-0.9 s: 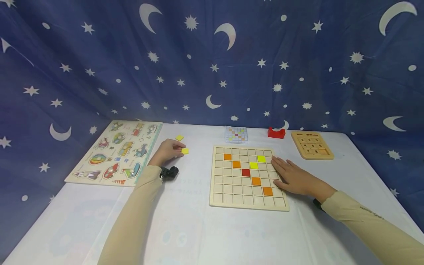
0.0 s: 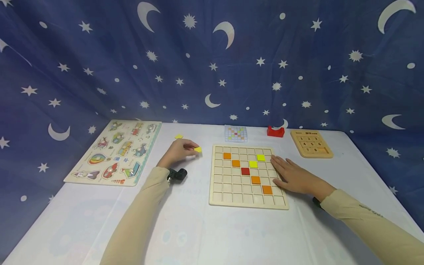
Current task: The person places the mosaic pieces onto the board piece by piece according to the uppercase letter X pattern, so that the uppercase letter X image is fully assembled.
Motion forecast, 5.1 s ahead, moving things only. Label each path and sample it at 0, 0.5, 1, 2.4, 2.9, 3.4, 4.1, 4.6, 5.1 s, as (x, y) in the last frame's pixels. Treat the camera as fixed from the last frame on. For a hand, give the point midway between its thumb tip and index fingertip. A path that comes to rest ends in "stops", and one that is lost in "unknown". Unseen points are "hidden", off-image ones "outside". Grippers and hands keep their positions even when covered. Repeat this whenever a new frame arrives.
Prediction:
yellow square mosaic tile: (198, 149) (218, 156) (231, 170) (237, 179) stops
left hand: (198, 151) (218, 159) (231, 172) (235, 180) (231, 174) (212, 150) (182, 132) (178, 134) (181, 138)

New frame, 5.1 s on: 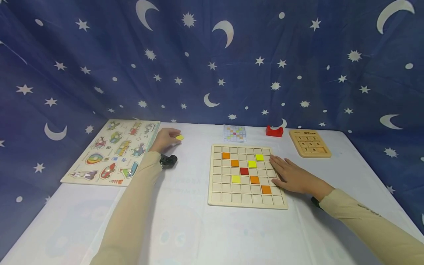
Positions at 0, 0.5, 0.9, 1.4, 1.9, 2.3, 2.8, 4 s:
yellow square mosaic tile: (180, 137) (186, 141) (187, 142) (188, 142) (195, 142) (206, 148) (218, 167) (227, 187)
left hand: (180, 137) (185, 141) (187, 142) (186, 143) (195, 144) (206, 150) (218, 169) (225, 189)

